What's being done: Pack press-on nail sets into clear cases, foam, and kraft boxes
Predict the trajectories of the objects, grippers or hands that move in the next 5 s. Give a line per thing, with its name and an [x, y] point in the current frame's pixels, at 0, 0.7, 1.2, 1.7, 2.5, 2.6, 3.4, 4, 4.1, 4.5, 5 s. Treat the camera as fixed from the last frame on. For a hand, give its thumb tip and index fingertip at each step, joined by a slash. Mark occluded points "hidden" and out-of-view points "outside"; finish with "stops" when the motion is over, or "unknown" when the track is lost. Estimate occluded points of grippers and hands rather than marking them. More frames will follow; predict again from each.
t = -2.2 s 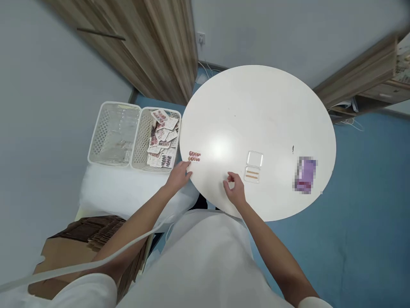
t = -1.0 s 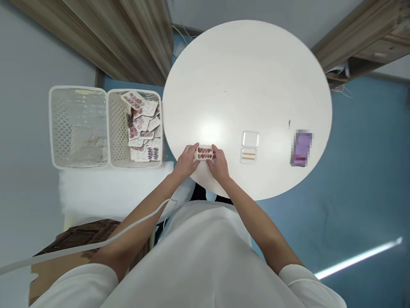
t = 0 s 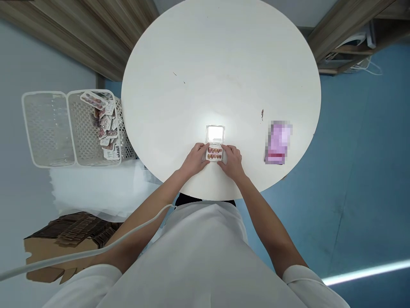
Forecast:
card of reddish press-on nails: [215, 153] [208, 161] [185, 183] [169, 209] [190, 211] [198, 210] [204, 191] [170, 171] [161, 166] [145, 147] [138, 136]
clear hinged plastic case: [215, 145] [209, 154] [187, 174] [173, 197] [191, 209] [198, 208] [204, 189] [170, 170] [162, 165] [145, 147] [139, 136]
left hand: [209, 162]/[210, 145] [201, 163]/[202, 154] [173, 187]/[178, 170] [154, 211]/[164, 191] [177, 212]/[182, 196] [185, 210]/[189, 195] [201, 199]/[200, 203] [168, 187]/[163, 171] [161, 181]/[155, 166] [147, 158]/[139, 147] [142, 152]/[131, 138]
right hand: [219, 162]/[222, 146] [214, 163]/[219, 152] [202, 178]/[204, 165] [181, 202]/[183, 185] [203, 224]/[205, 200] [209, 220]/[211, 197] [211, 198]/[212, 179] [174, 179]/[182, 165] [165, 176]/[174, 159] [151, 159]/[156, 140] [147, 154]/[150, 132]

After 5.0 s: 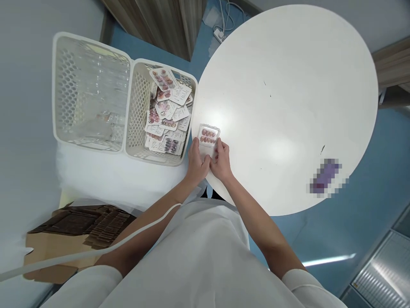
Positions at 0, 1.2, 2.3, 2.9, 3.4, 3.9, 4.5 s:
white foam wrapping sheet: hidden [138, 166] [138, 166] [129, 170] [127, 173] [127, 177] [199, 187]
left hand: [208, 155]/[199, 137] [199, 229]/[191, 208] [129, 204]/[134, 190] [129, 176]/[136, 173] [122, 183]/[130, 183] [122, 213]/[119, 201] [180, 214]/[167, 191]
right hand: [209, 157]/[222, 136] [242, 217]/[238, 202] [151, 200]/[149, 180] [149, 195]/[132, 184] [127, 178]/[128, 158] [129, 175]/[131, 168] [230, 211]/[228, 204]

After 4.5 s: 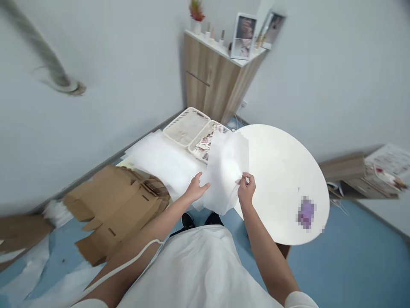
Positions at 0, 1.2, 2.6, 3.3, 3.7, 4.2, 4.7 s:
card of reddish press-on nails: [230, 157] [230, 157] [232, 159] [262, 202] stops
clear hinged plastic case: [230, 157] [230, 157] [233, 159] [262, 202] stops
white foam wrapping sheet: [225, 170] [262, 191] stops
left hand: [210, 184]/[202, 173] [255, 198]/[255, 187] [227, 166]/[227, 157] [253, 206]/[258, 198] [252, 210]/[258, 202] [252, 209]/[258, 203] [254, 203]/[259, 204]
right hand: [244, 179]/[243, 177] [269, 206]/[270, 195] [232, 169]/[234, 164] [270, 214]/[266, 206] [261, 218]/[264, 204] [257, 211]/[257, 203] [259, 214]/[260, 205]

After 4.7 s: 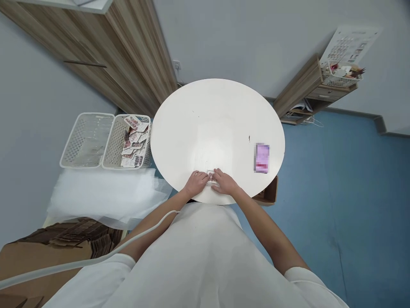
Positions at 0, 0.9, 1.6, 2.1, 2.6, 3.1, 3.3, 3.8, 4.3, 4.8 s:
clear hinged plastic case: [211, 176] [209, 183] [209, 174] [208, 174] [203, 185] [203, 181] [204, 178] [206, 177] hidden hidden
white foam wrapping sheet: [212, 164] [211, 171] [210, 164] [209, 164] [207, 172] [204, 170] [204, 168] [204, 167] [208, 169] [205, 172]
left hand: [204, 181]/[211, 178] [204, 183]/[207, 180] [200, 172]/[201, 172] [202, 178]/[207, 174] [199, 190]/[203, 183] [198, 181]/[200, 180] [192, 175]/[192, 176] [188, 174]/[187, 173] [201, 195]/[210, 181] [199, 201]/[209, 181]
right hand: [213, 188]/[212, 179] [218, 186]/[215, 182] [218, 172]/[216, 169] [213, 182]/[211, 175] [209, 193]/[208, 184] [210, 181]/[208, 179] [213, 176]/[211, 172] [217, 175]/[217, 169] [215, 183]/[225, 176] [214, 183]/[215, 180]

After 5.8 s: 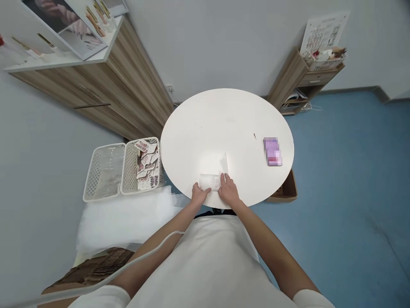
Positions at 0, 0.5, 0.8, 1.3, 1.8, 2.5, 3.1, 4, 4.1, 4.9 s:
white foam wrapping sheet: [213, 173] [214, 172] [218, 170] [219, 171] [220, 171] [220, 173] [220, 173] [220, 173] [218, 172] [173, 155]
right hand: [222, 188]/[222, 174] [221, 188]/[221, 174] [220, 187]/[220, 174] [223, 179]/[223, 173] [223, 190]/[220, 175] [223, 176]/[223, 179] [228, 178]/[231, 172] [230, 185]/[229, 175] [229, 183]/[228, 174] [177, 163]/[180, 156]

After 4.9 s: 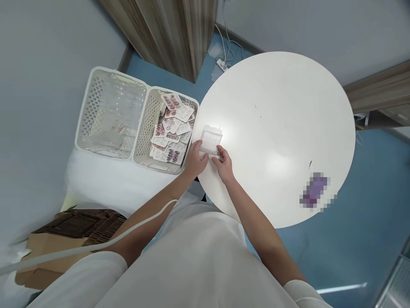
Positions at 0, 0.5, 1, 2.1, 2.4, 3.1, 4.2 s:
flat kraft cardboard box blank: [51, 258] [51, 258] [51, 258] [51, 258] [51, 258] [89, 260] [64, 283]
left hand: [207, 155]/[203, 141] [210, 159]/[205, 143] [215, 212]/[213, 198] [147, 262]/[146, 245] [128, 264]/[121, 251] [125, 266]/[118, 257] outside/[93, 296]
right hand: [214, 158]/[218, 146] [216, 167]/[220, 151] [239, 212]/[236, 199] [171, 251]/[168, 237] [150, 258]/[144, 246] [120, 256]/[108, 247] [130, 282]/[119, 263]

